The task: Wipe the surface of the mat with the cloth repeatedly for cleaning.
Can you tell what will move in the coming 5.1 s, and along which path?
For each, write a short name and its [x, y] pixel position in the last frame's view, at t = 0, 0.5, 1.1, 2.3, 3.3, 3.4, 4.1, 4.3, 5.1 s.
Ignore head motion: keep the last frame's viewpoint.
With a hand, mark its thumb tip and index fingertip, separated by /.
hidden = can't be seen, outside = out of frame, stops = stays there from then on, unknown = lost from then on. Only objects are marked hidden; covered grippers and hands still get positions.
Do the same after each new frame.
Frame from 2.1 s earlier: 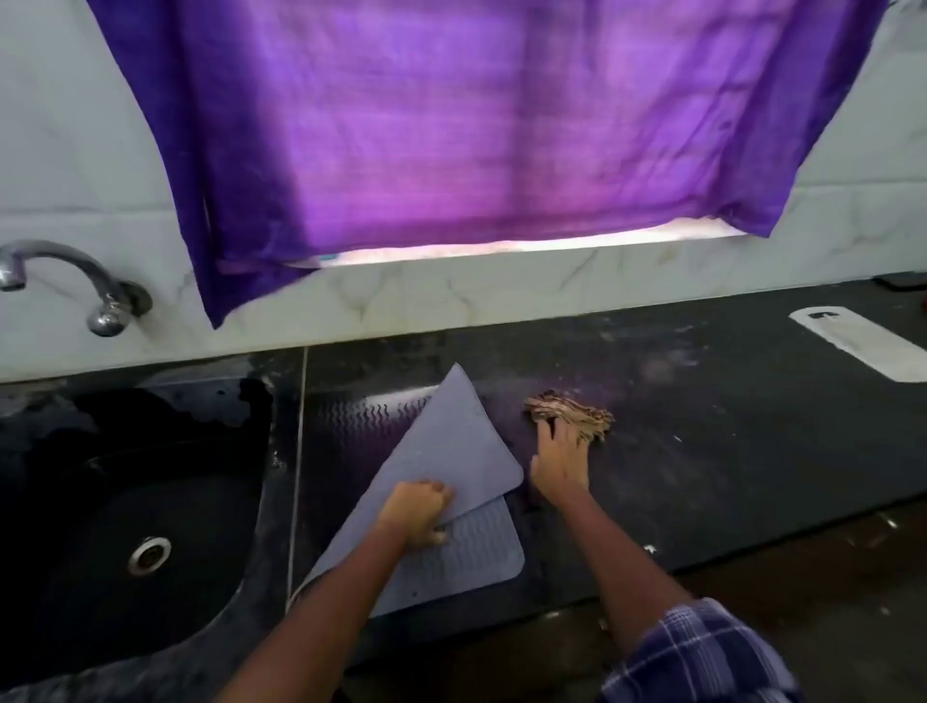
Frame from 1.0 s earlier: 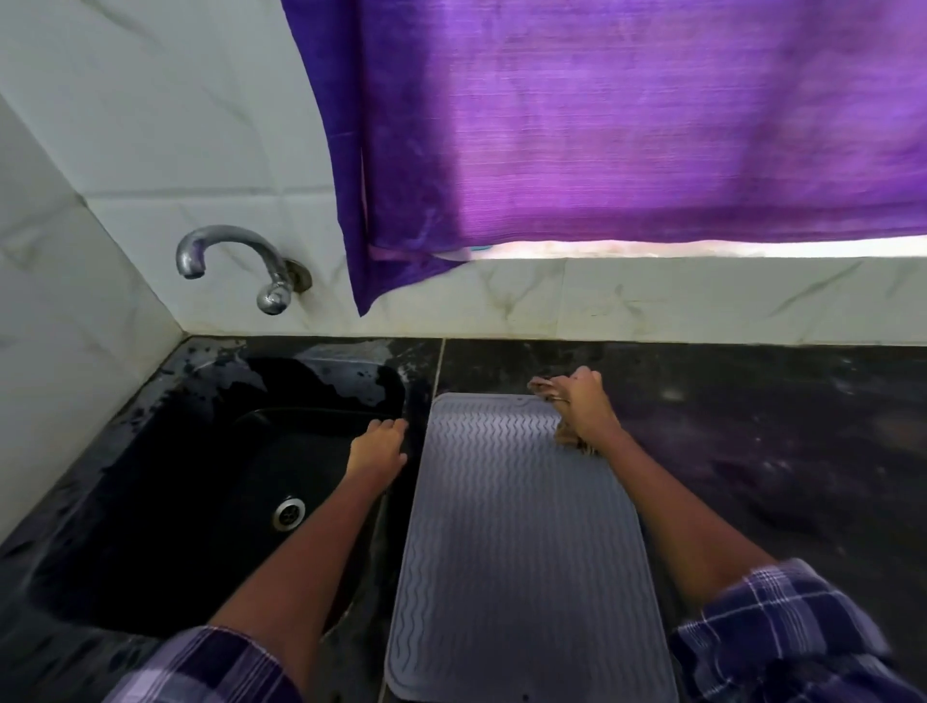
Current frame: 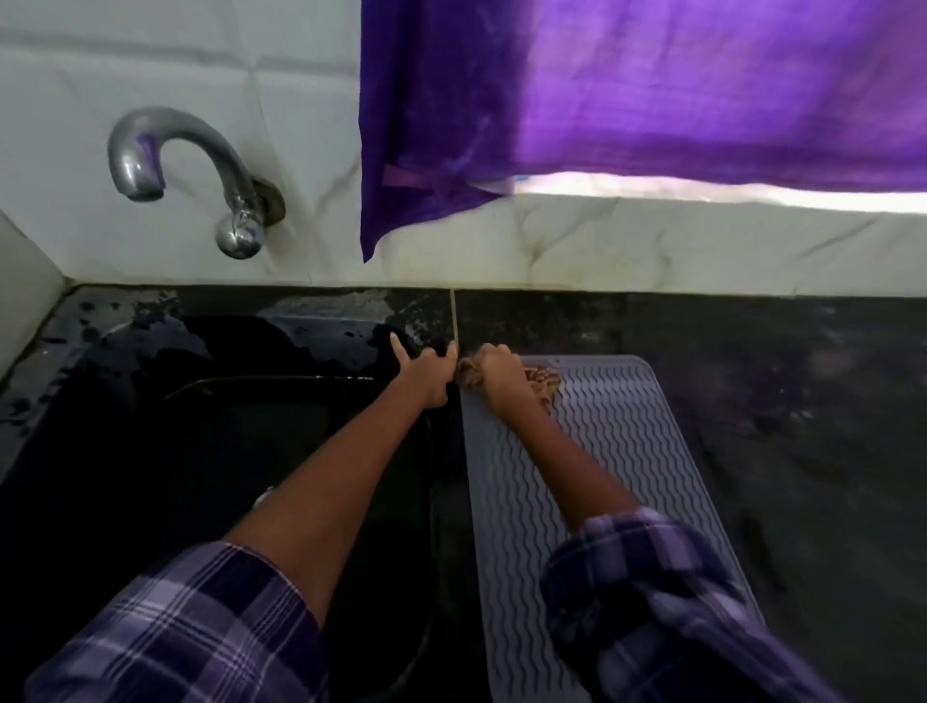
brown patterned cloth: [514, 380] [518, 387] [516, 448] [567, 693] [625, 616] [592, 487] [554, 445] [541, 370] [574, 505]
left hand: [435, 388]/[449, 337] [436, 388]/[454, 344] [446, 392]/[456, 347] [480, 498]/[463, 476] [481, 470]/[460, 453] [482, 455]/[462, 414] [483, 445]/[474, 386] [481, 442]/[473, 379] [484, 445]/[475, 375]
right hand: [474, 368]/[479, 362] [491, 379]/[491, 369] [483, 449]/[475, 447] [526, 702]/[507, 685] [604, 594]/[578, 584] [575, 484]/[559, 472] [520, 450]/[531, 447] [509, 357]/[507, 356] [545, 511]/[539, 498]

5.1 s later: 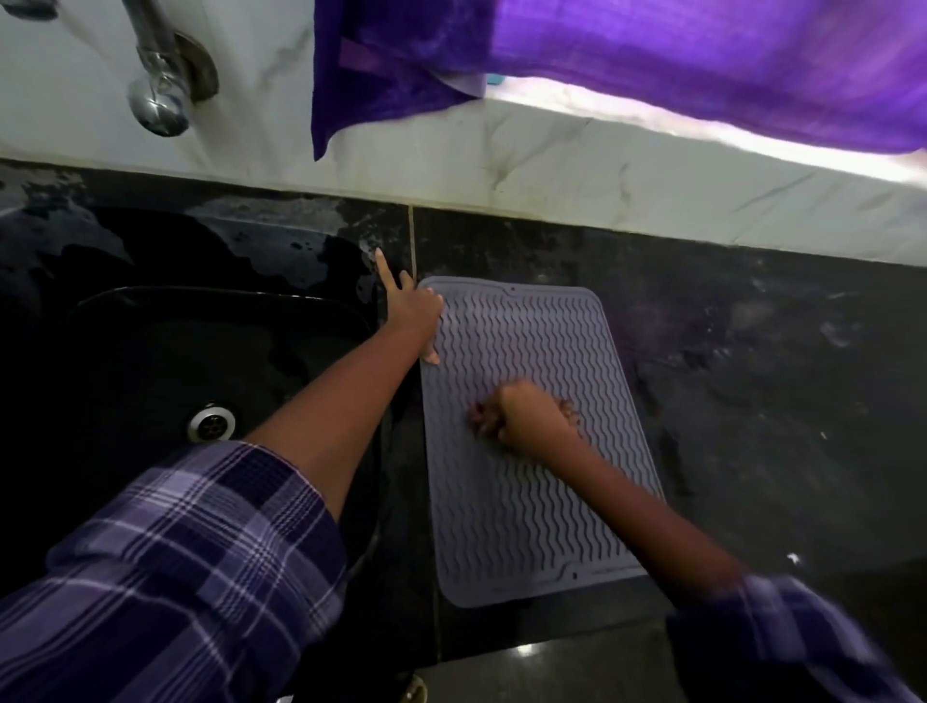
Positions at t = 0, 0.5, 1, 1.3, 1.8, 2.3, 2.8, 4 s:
brown patterned cloth: [521, 419] [511, 430] [504, 433] [514, 462] [538, 531] [540, 545] [556, 472] [533, 390]
left hand: [439, 364]/[433, 296] [439, 366]/[433, 298] [437, 361]/[435, 299] [452, 403]/[435, 380] [451, 445]/[437, 406] [455, 446]/[431, 417] [455, 405]/[443, 380] [469, 373]/[468, 299]
right hand: [494, 425]/[489, 414] [487, 437]/[479, 429] [474, 426]/[470, 422] [503, 451]/[489, 451] [514, 517]/[498, 513] [512, 542]/[497, 528] [540, 464]/[523, 460] [511, 390]/[496, 386]

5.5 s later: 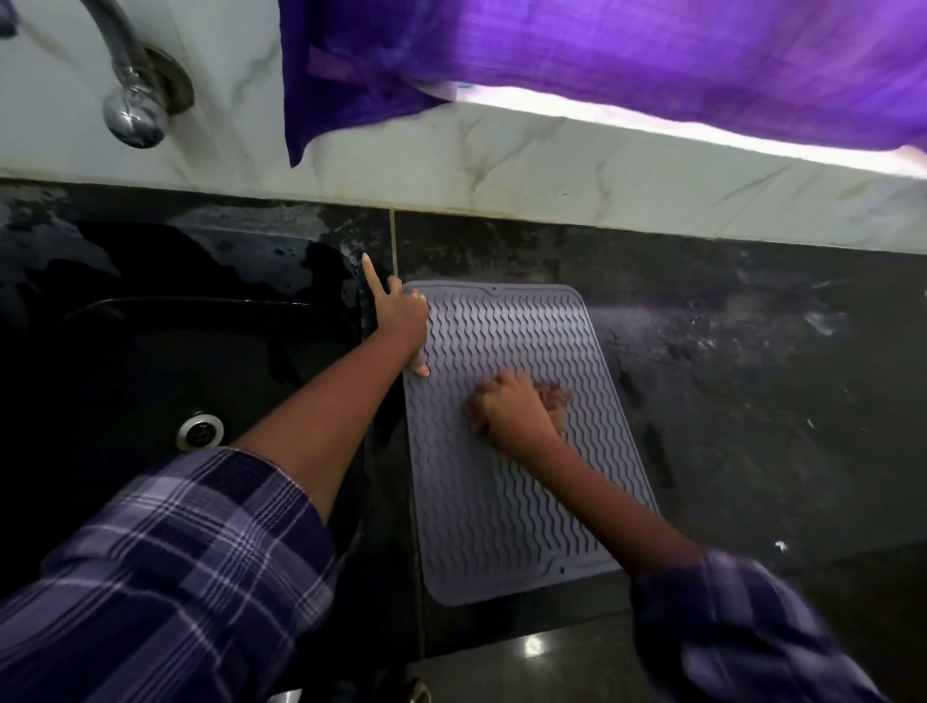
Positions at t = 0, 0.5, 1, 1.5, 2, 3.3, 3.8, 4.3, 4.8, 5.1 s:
brown patterned cloth: [519, 403] [514, 427] [533, 467] [518, 546] [598, 572] [518, 288] [518, 297] [532, 326] [564, 389] [540, 407]
left hand: [434, 380]/[412, 302] [429, 376]/[407, 323] [451, 475]/[441, 391] [450, 468]/[430, 400] [451, 471]/[428, 386] [475, 351]/[449, 300] [473, 353]/[446, 300] [475, 375]/[468, 312] [475, 384]/[464, 330] [470, 385]/[459, 354]
right hand: [476, 413]/[470, 395] [493, 432]/[486, 429] [512, 464]/[502, 452] [503, 569]/[481, 552] [586, 582]/[561, 556] [498, 281]/[489, 286] [499, 287]/[491, 288] [518, 318]/[505, 321] [535, 372]/[526, 381] [517, 405]/[509, 400]

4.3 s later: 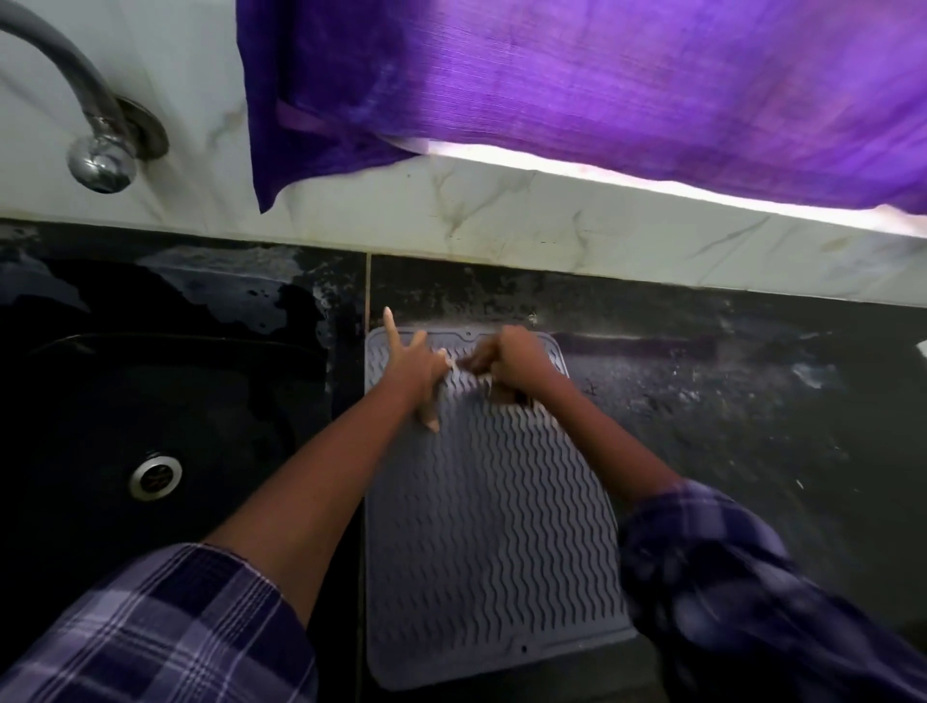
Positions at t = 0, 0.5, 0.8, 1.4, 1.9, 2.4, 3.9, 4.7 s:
brown patterned cloth: [501, 375] [531, 444] [507, 462] [527, 558] [522, 514] [533, 467] [511, 372] [553, 574]
left hand: [440, 425]/[438, 358] [439, 435]/[432, 377] [434, 436]/[426, 403] [432, 511]/[421, 433] [432, 510]/[414, 430] [428, 509]/[442, 408] [452, 409]/[444, 337] [468, 441]/[460, 381]
right hand: [487, 366]/[474, 369] [500, 425]/[492, 434] [483, 458]/[475, 453] [493, 555]/[492, 543] [493, 507]/[490, 501] [512, 461]/[506, 453] [486, 364]/[482, 360] [521, 587]/[507, 571]

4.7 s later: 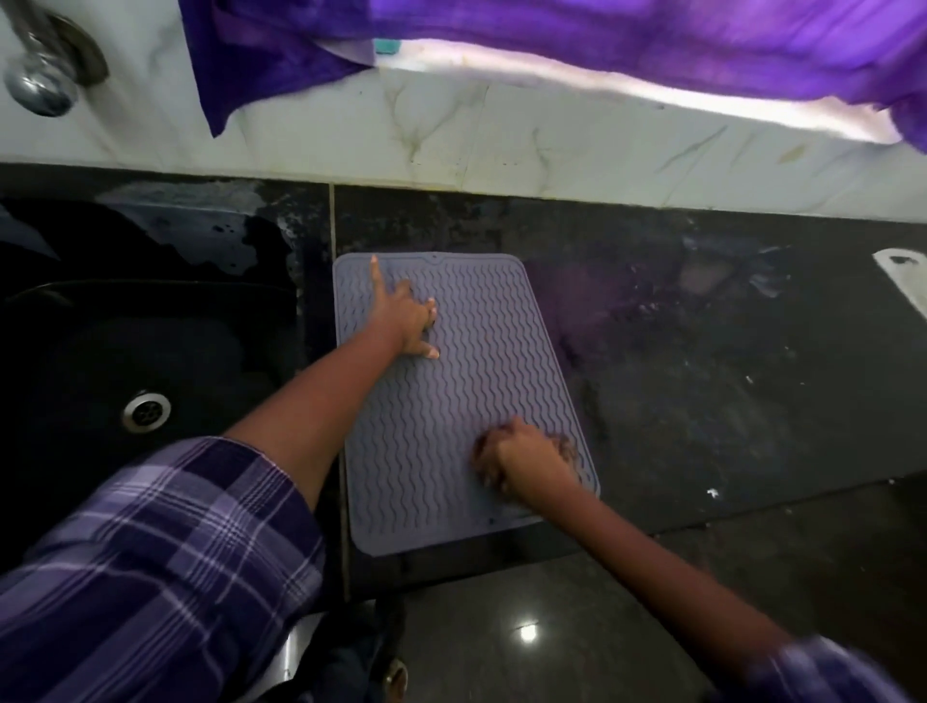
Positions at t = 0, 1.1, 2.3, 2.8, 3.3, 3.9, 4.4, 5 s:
brown patterned cloth: [519, 457] [546, 507] [485, 268] [508, 301] [520, 465] [562, 489] [524, 458] [539, 499]
left hand: [439, 351]/[429, 299] [450, 379]/[433, 351] [436, 331]/[428, 270] [437, 329]/[427, 268] [433, 335]/[424, 300] [454, 391]/[446, 328] [457, 389]/[423, 327] [457, 391]/[418, 326]
right hand: [490, 469]/[478, 459] [555, 522]/[518, 512] [471, 263]/[464, 262] [503, 289]/[480, 295] [522, 466]/[499, 458] [536, 503]/[527, 496] [493, 471]/[485, 447] [521, 516]/[507, 511]

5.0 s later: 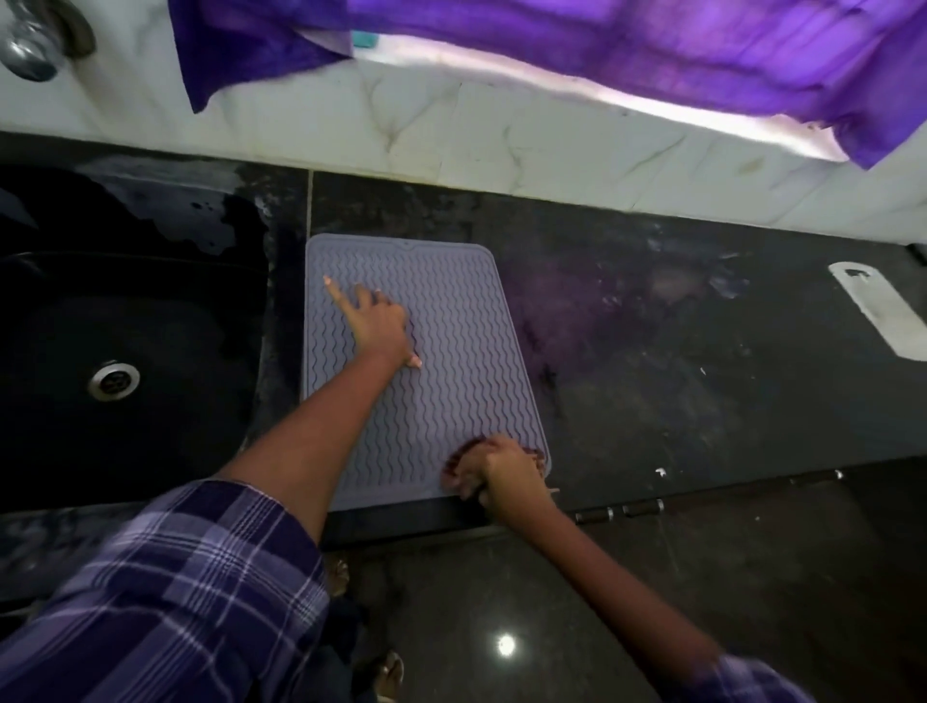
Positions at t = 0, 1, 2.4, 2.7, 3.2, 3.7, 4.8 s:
brown patterned cloth: [490, 467] [478, 244] [499, 311] [479, 278] [496, 374] [513, 417] [506, 440]
left hand: [419, 366]/[385, 304] [423, 304]/[403, 277] [424, 307]/[403, 276] [423, 302]/[401, 262] [421, 305]/[408, 271] [422, 331]/[424, 283] [426, 399]/[420, 314]
right hand: [471, 482]/[458, 478] [459, 231]/[454, 229] [490, 314]/[478, 317] [473, 269]/[456, 273] [489, 357]/[471, 359] [490, 443]/[483, 435] [487, 440]/[475, 433]

